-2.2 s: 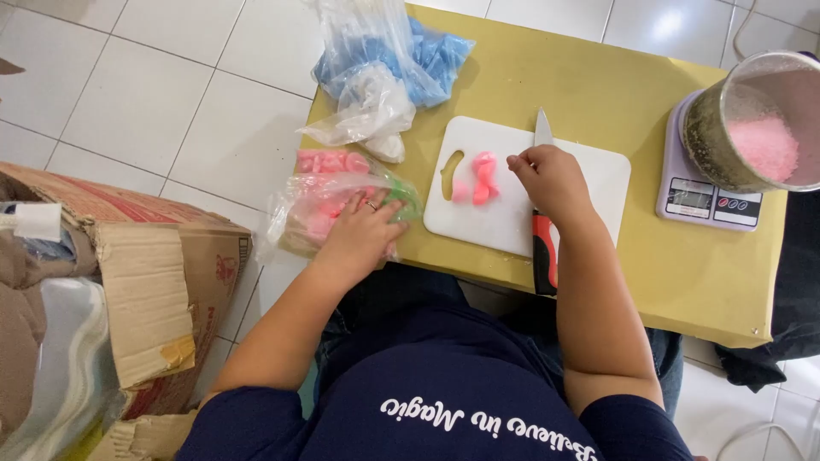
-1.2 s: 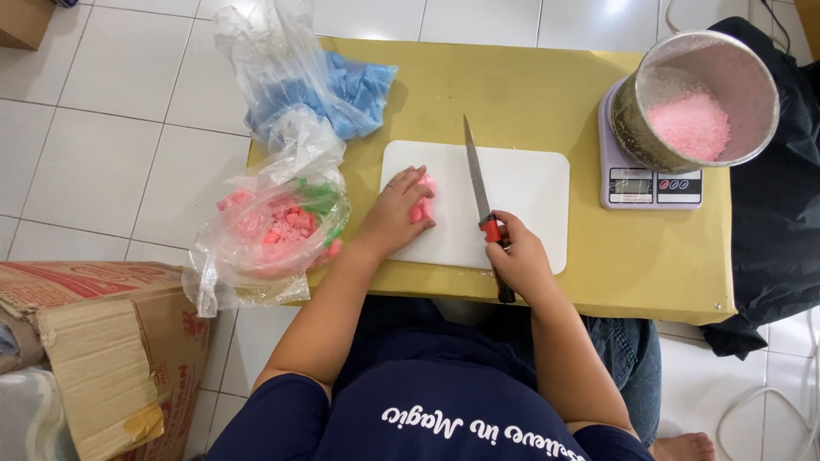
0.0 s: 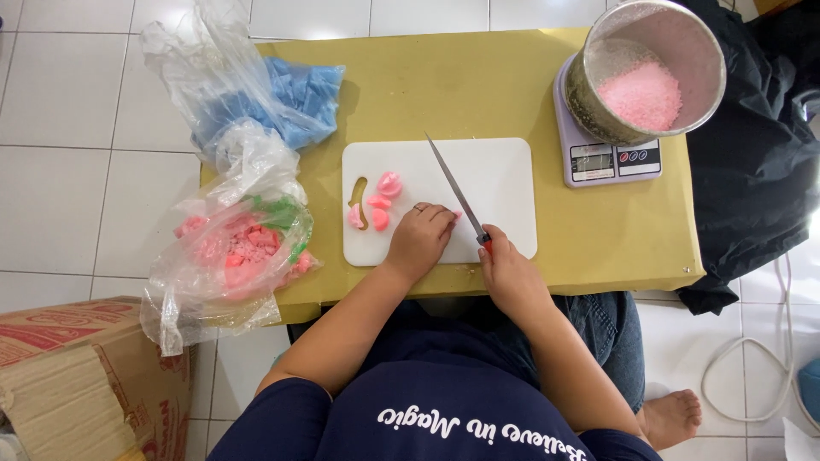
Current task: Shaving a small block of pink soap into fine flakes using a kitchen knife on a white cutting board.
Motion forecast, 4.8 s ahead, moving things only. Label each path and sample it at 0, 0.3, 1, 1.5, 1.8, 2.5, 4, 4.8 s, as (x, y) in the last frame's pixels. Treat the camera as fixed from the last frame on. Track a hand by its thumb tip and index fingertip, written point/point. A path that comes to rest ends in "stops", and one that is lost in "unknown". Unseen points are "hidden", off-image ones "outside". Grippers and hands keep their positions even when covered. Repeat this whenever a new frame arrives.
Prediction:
kitchen knife with red and black handle: (470, 215) (467, 222) (466, 226) (461, 218) (457, 211) (458, 218) stops
right hand: (483, 249)/(488, 228) (481, 256)/(485, 235) (482, 260)/(485, 240) (476, 248)/(480, 232) (472, 237)/(475, 223) (472, 247)/(476, 233) (474, 243)/(478, 228) (475, 254)/(478, 241)

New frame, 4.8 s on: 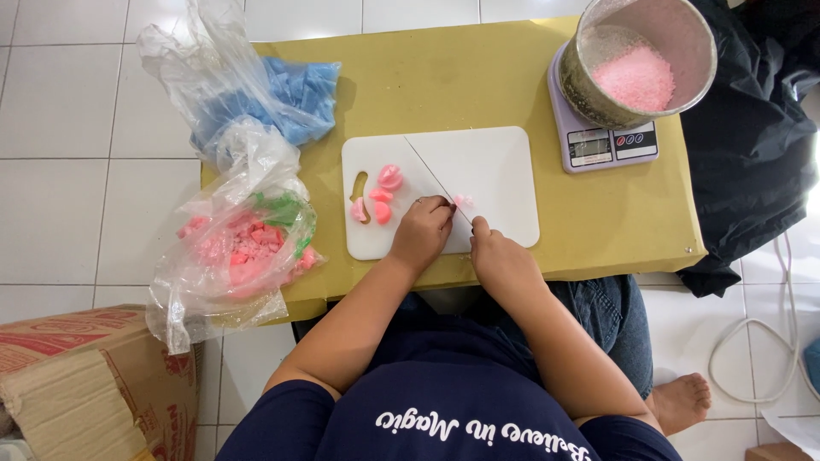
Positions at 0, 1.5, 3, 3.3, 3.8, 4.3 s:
right hand: (477, 241)/(480, 228) (476, 232)/(477, 219) (483, 251)/(488, 241) (485, 252)/(489, 242) (474, 230)/(476, 214) (482, 251)/(485, 241)

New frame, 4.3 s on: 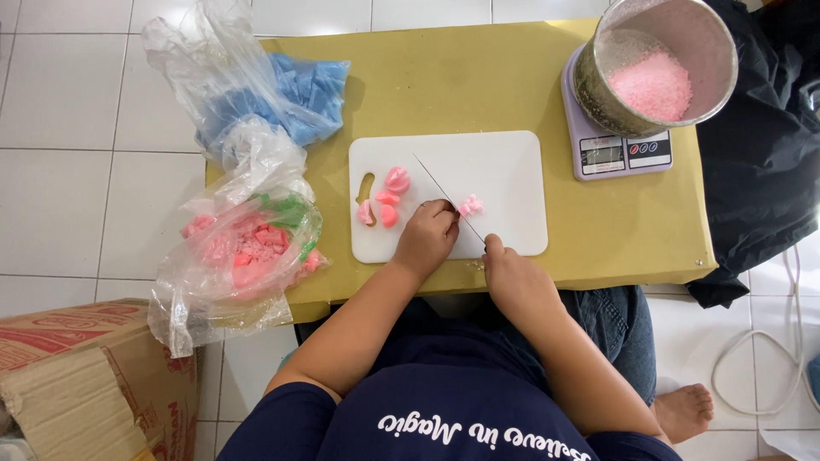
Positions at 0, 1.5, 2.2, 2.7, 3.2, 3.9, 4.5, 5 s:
kitchen knife with red and black handle: (469, 224) (455, 206) (459, 216) (461, 212) (464, 220) (469, 223) (454, 206) (469, 225)
right hand: (489, 260)/(493, 249) (478, 236)/(480, 225) (480, 245)/(482, 237) (482, 243)/(483, 231) (486, 250)/(486, 241) (489, 255)/(494, 248) (476, 236)/(477, 226) (488, 256)/(491, 250)

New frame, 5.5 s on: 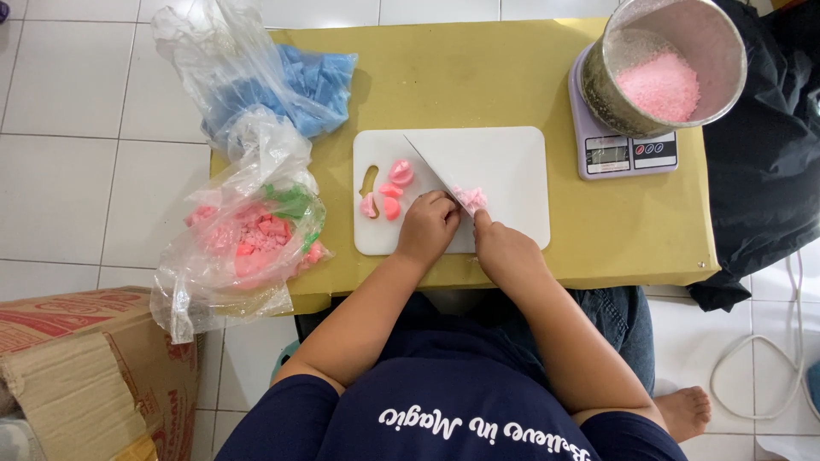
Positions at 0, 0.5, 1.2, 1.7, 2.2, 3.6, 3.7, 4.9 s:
kitchen knife with red and black handle: (460, 204) (468, 216) (474, 215) (497, 206) (485, 220) (460, 214) (457, 212) (464, 223)
small pink soap block: (457, 205) (456, 208) (451, 203) (460, 200) (434, 224) (452, 217) stops
left hand: (455, 209)/(453, 215) (452, 209)/(453, 214) (450, 207)/(446, 202) (455, 200)/(461, 191) (424, 215)/(439, 207) (452, 216)/(450, 219) stops
right hand: (484, 233)/(485, 224) (489, 250)/(493, 243) (485, 250)/(493, 237) (504, 243)/(512, 231) (494, 254)/(503, 242) (472, 243)/(480, 238) (470, 241)/(477, 236) (476, 255)/(485, 248)

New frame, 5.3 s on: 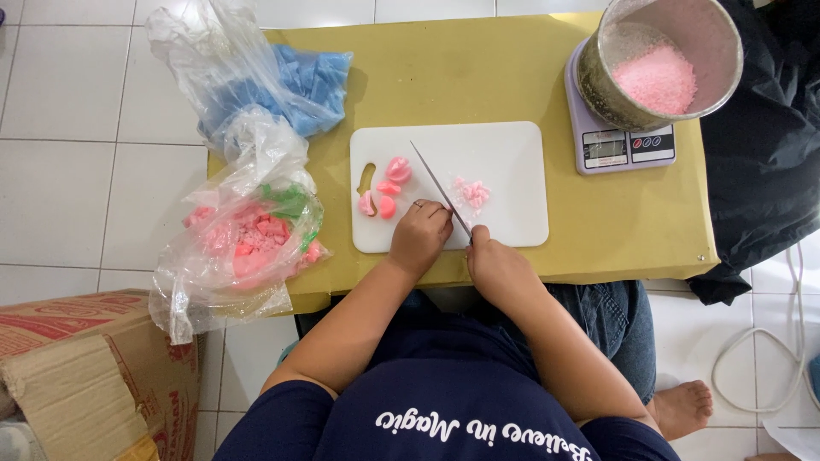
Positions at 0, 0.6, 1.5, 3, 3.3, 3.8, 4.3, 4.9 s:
kitchen knife with red and black handle: (459, 218) (469, 226) (468, 225) (487, 225) (525, 201) (525, 209) (530, 204) (517, 186)
left hand: (450, 215)/(447, 219) (450, 214)/(446, 219) (448, 212)/(446, 217) (425, 190)/(435, 183) (448, 195)/(457, 166) (462, 174)/(465, 155) (453, 154)/(447, 128) (442, 272)/(441, 208)
right hand: (474, 249)/(481, 243) (479, 254)/(490, 248) (477, 250)/(486, 243) (491, 254)/(495, 241) (514, 233)/(523, 217) (514, 236)/(512, 222) (520, 235)/(515, 224) (513, 214)/(520, 190)

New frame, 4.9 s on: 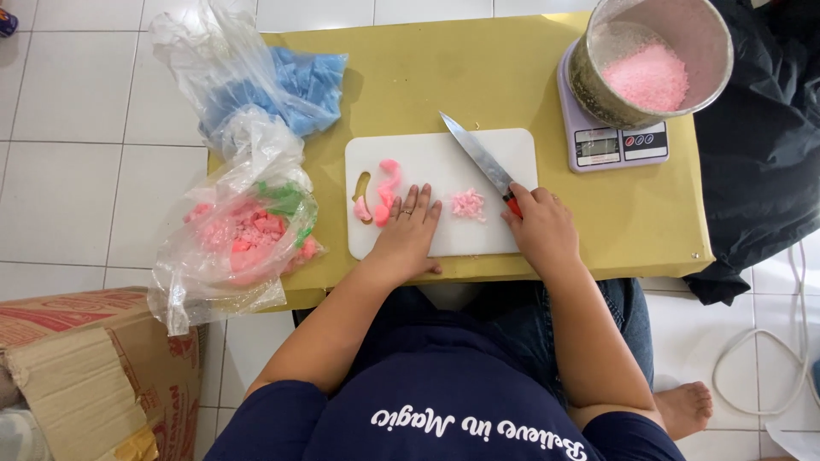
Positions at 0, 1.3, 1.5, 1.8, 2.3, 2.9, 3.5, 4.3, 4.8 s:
kitchen knife with red and black handle: (500, 181) (489, 172) (489, 172) (489, 172) (489, 172) (489, 172) (489, 172) (500, 171) (511, 156)
white plastic cutting board: (442, 193) (444, 181) (444, 181) (444, 181) (444, 181) (445, 180) (447, 211) stops
left hand: (438, 270)/(437, 207) (409, 237)/(417, 237) (415, 231)/(417, 230) (413, 230)/(416, 230) (417, 222)/(421, 218) (443, 140)/(435, 119) (440, 170)/(433, 149) (421, 168)/(420, 162) (455, 133)/(450, 136)
right hand: (509, 213)/(515, 189) (448, 261)/(443, 256) (440, 256)/(433, 249) (442, 254)/(433, 251) (471, 197)/(470, 192) (476, 233)/(479, 221) (487, 264)/(485, 252) (531, 213)/(537, 195) (526, 211)/(537, 187)

